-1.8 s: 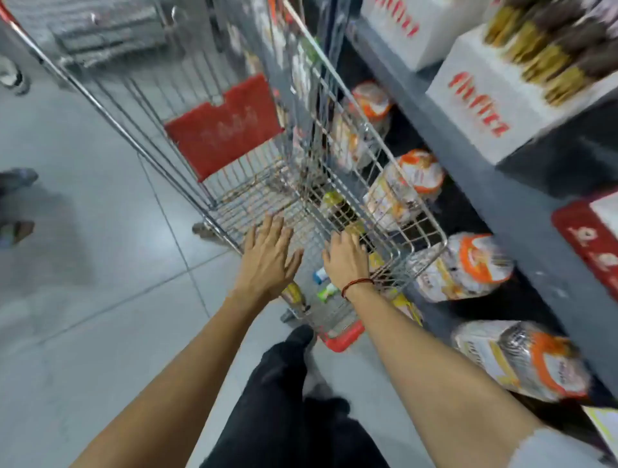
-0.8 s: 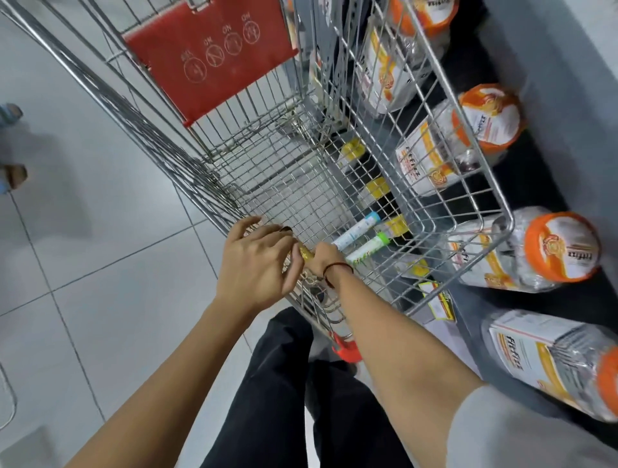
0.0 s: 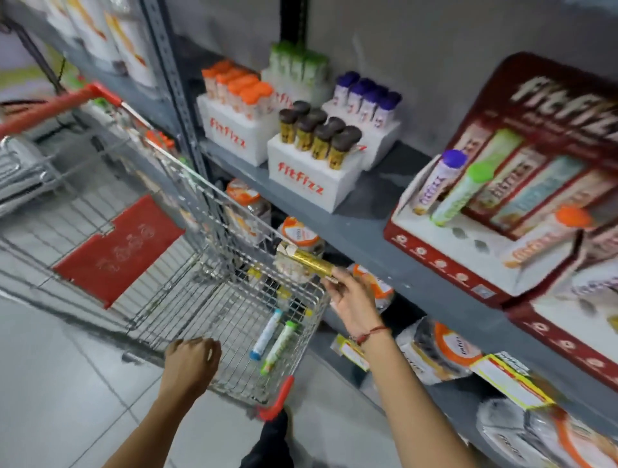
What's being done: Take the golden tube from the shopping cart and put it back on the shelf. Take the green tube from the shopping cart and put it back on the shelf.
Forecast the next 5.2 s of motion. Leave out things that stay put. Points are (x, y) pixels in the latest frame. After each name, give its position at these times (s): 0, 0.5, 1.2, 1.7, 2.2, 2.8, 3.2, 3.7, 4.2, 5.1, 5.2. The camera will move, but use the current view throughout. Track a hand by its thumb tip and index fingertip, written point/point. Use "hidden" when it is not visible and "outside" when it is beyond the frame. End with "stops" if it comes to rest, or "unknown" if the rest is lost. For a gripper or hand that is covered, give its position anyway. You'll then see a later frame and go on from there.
golden tube with dark cap: (309, 262) (436, 258) (557, 268) (534, 240) (512, 232) (498, 229) (503, 216) (498, 203) (485, 207) (479, 211) (479, 211)
left hand: (212, 350)/(208, 368) (372, 262)/(371, 243) (438, 297)/(428, 281) (432, 297)/(426, 282) (429, 292)/(424, 280) (420, 297)/(426, 278) (416, 292)/(420, 274) (420, 289)/(419, 274) (419, 290)/(418, 275) (242, 311)/(243, 309) (227, 333)/(227, 335)
right hand: (331, 273)/(333, 274) (426, 290)/(409, 279) (507, 297)/(517, 275) (480, 265)/(493, 245) (476, 242)/(476, 234) (488, 240)/(474, 234) (472, 228)/(487, 217) (470, 217)/(487, 215) (458, 227)/(475, 220) (279, 283)/(279, 282) (264, 311)/(263, 310)

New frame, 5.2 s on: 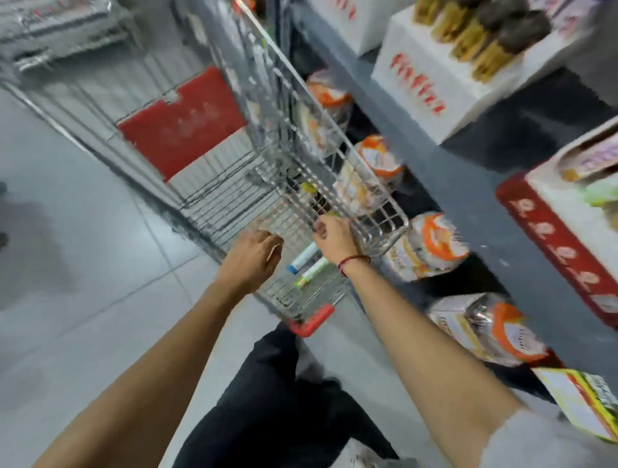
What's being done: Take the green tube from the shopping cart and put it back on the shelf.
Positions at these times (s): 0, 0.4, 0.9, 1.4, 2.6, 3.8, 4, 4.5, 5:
green and white tube: (315, 270) (315, 270) (313, 272) (317, 235) outside outside outside outside outside
left hand: (277, 246)/(276, 247) (271, 255)/(265, 260) (272, 254)/(267, 262) (268, 265)/(265, 269) (531, 277)/(527, 275) (561, 333)/(566, 325) stops
right hand: (317, 234)/(316, 233) (310, 263)/(307, 260) (311, 265)/(305, 264) (308, 229)/(313, 222) outside outside outside outside outside

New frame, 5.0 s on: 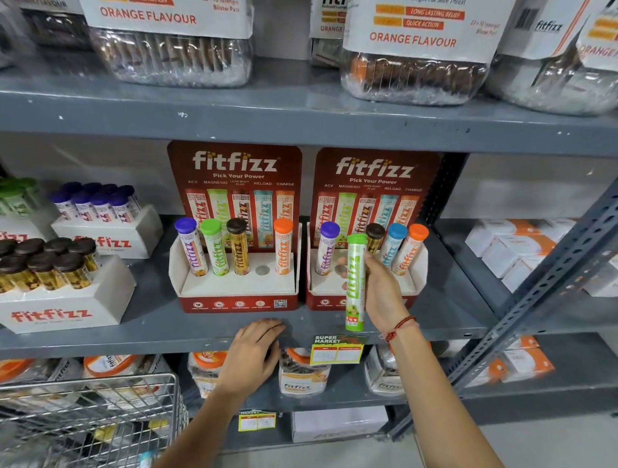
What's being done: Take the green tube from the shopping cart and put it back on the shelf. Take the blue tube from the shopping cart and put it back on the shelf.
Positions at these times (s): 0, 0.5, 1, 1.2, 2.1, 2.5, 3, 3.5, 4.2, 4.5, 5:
green and white tube: (355, 282) (351, 272) (347, 243) (347, 244) (350, 246) stops
blue and white tube: (147, 460) (147, 460) (147, 460) (147, 460) (147, 460) (147, 460) (147, 460) outside (69, 467) (134, 366) (269, 295)
left hand: (276, 343)/(282, 330) (278, 342)/(283, 330) (278, 343)/(282, 330) (278, 344)/(283, 329) (273, 339)/(277, 331) (175, 380)/(180, 376) outside outside outside (127, 445)/(125, 431) (238, 351)/(239, 330)
right hand: (363, 250)/(346, 247) (345, 249)/(345, 234) (349, 234)/(353, 208) (349, 234)/(351, 208) (362, 236)/(359, 207) (177, 325)/(173, 311) outside outside outside/(73, 453) (128, 382)/(128, 361) (264, 299)/(263, 285)

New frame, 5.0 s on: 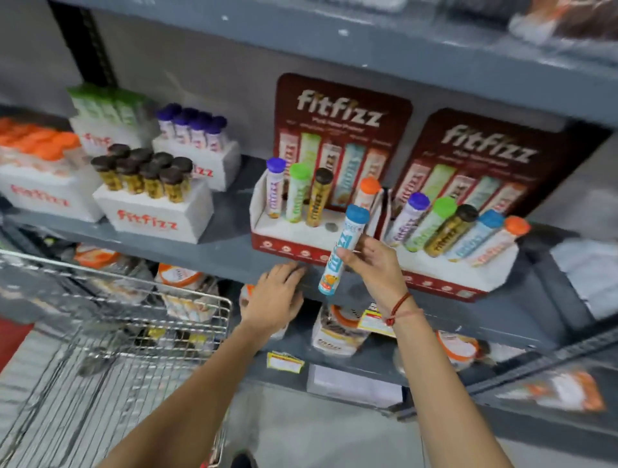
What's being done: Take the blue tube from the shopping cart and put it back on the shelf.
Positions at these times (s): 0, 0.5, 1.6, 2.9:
blue and white tube: (343, 251) (379, 255) (339, 197) (339, 202)
right hand: (339, 253)/(340, 239) (377, 235)/(375, 223) (340, 185)/(353, 156) (344, 181)/(354, 169)

